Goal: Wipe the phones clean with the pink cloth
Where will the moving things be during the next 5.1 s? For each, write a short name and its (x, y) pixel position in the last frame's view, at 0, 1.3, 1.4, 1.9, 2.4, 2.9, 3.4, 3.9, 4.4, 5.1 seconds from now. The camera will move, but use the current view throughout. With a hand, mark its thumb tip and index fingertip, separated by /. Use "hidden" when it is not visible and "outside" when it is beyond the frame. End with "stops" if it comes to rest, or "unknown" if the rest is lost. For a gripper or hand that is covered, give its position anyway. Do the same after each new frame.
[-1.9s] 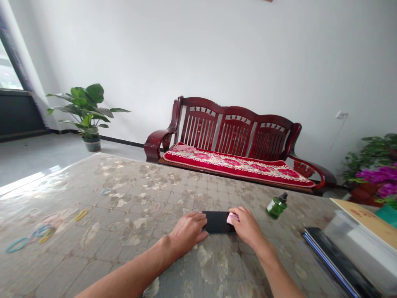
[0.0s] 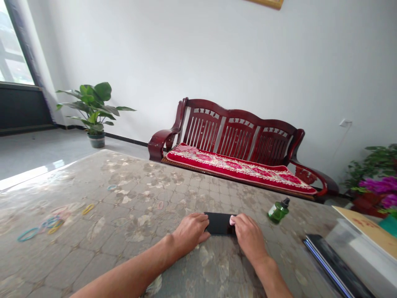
small pink cloth: (232, 220) (231, 221) (234, 218) (231, 217) (235, 228) (232, 230) (230, 223) (212, 214) (215, 219) (231, 222)
right hand: (238, 223)/(230, 224) (237, 222)/(232, 228) (239, 219)/(234, 224) (237, 217)/(230, 221) (241, 229)/(235, 235) (240, 232)/(233, 238) (237, 224)/(230, 229) (217, 213)/(211, 217) (221, 219)/(215, 223) (237, 223)/(230, 227)

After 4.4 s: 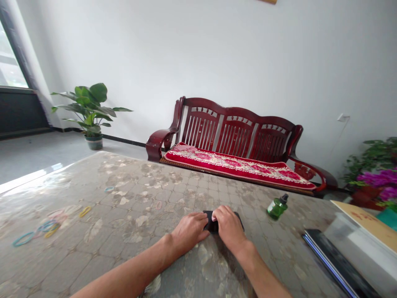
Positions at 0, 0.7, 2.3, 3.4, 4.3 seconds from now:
blue iridescent smartphone: (217, 222) (220, 222) (221, 213) (213, 226) (215, 227)
small pink cloth: (214, 217) (230, 219) (247, 206) (218, 220) (218, 221)
left hand: (206, 232)/(208, 230) (207, 235)/(207, 228) (206, 214)/(203, 220) (202, 248)/(212, 224) (207, 249)/(208, 235)
right hand: (220, 217)/(214, 221) (236, 221)/(229, 225) (250, 204)/(245, 201) (223, 222)/(216, 224) (223, 224)/(216, 226)

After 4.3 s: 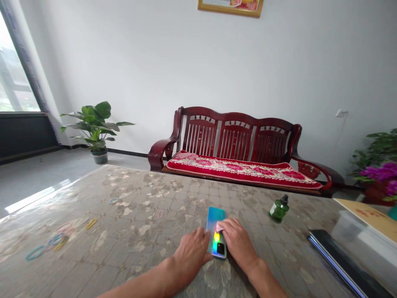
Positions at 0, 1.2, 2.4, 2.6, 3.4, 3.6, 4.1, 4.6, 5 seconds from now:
small pink cloth: (220, 227) (218, 222) (210, 215) (210, 211) (214, 227) (217, 215) (221, 217) (220, 226) (219, 221)
left hand: (209, 256)/(210, 241) (217, 256)/(214, 249) (213, 259)/(210, 251) stops
right hand: (224, 229)/(217, 232) (223, 222)/(217, 228) (214, 215)/(209, 220) (214, 210)/(209, 215) (219, 226)/(214, 233) (222, 216)/(216, 221) (225, 218)/(219, 222) (225, 226)/(220, 232) (223, 221)/(218, 228)

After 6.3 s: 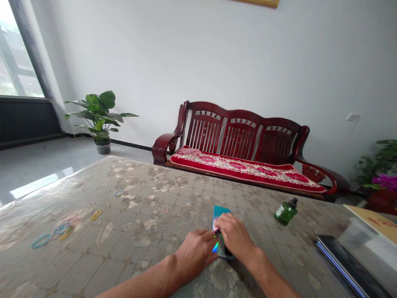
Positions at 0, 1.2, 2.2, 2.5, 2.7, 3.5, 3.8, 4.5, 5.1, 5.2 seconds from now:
blue iridescent smartphone: (221, 233) (220, 236) (214, 225) stops
small pink cloth: (215, 225) (224, 227) (230, 226) (218, 229) (227, 227) (210, 225) (221, 217) (219, 214) (224, 215) (216, 216)
left hand: (218, 257)/(215, 250) (214, 222)/(228, 221) (202, 238)/(204, 220) (203, 237)/(203, 224) (203, 238)/(203, 225) (206, 238)/(203, 232) stops
right hand: (221, 225)/(216, 232) (230, 228)/(223, 234) (236, 225)/(230, 231) (226, 228)/(215, 233) (233, 227)/(225, 233) (215, 225)/(209, 231) (225, 216)/(220, 222) (224, 213)/(218, 219) (230, 213)/(223, 218) (221, 215)/(215, 220)

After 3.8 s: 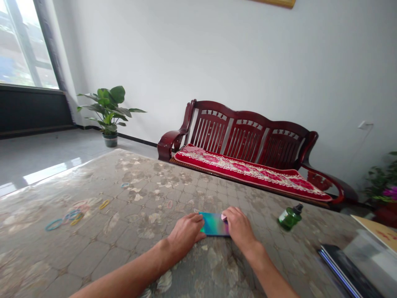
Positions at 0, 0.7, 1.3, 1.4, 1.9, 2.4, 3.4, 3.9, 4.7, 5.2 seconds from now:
blue iridescent smartphone: (216, 224) (217, 225) (216, 225) (216, 225) (216, 225) (215, 225) (214, 218) (218, 216) (215, 217) (217, 215)
small pink cloth: (223, 217) (221, 214) (226, 215) (218, 216) (227, 224) (224, 225) (221, 216) (235, 211) (218, 212) (235, 208)
left hand: (206, 236)/(204, 231) (206, 234)/(204, 232) (206, 233)/(204, 231) (207, 233)/(205, 232) (206, 234)/(205, 232) (203, 238)/(207, 224) (207, 217)/(203, 220) (206, 215)/(202, 218) stops
right hand: (228, 216)/(222, 222) (227, 214)/(220, 218) (232, 214)/(225, 218) (224, 215)/(217, 219) (233, 225)/(226, 230) (231, 225)/(224, 229) (227, 217)/(220, 221) (242, 212)/(233, 214) (224, 213)/(217, 215) (240, 209)/(234, 211)

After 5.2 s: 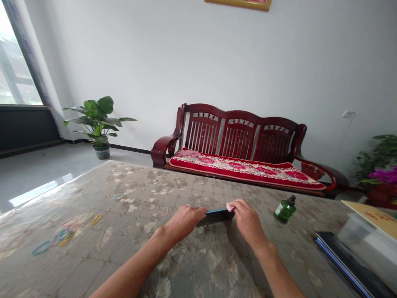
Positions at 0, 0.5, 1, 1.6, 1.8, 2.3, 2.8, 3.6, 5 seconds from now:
blue iridescent smartphone: (214, 217) (219, 215) (218, 214) (215, 215) (215, 214) (227, 206) (222, 211) (216, 211) (208, 211)
small pink cloth: (230, 207) (229, 207) (236, 205) (239, 207) (239, 210) (242, 199) (234, 200) (232, 201) (226, 208)
left hand: (201, 216)/(201, 221) (213, 212)/(215, 216) (223, 210)/(221, 213) (228, 210)/(227, 212) (228, 210)/(227, 213) (225, 200)/(227, 200) (219, 202)/(224, 196) (212, 202)/(214, 202) (196, 206)/(195, 208)
right hand: (235, 208)/(229, 211) (234, 209)/(228, 209) (240, 206)/(234, 204) (241, 210)/(237, 208) (239, 212)/(236, 212) (247, 203)/(242, 199) (241, 204)/(233, 199) (236, 204)/(231, 201) (228, 208)/(222, 207)

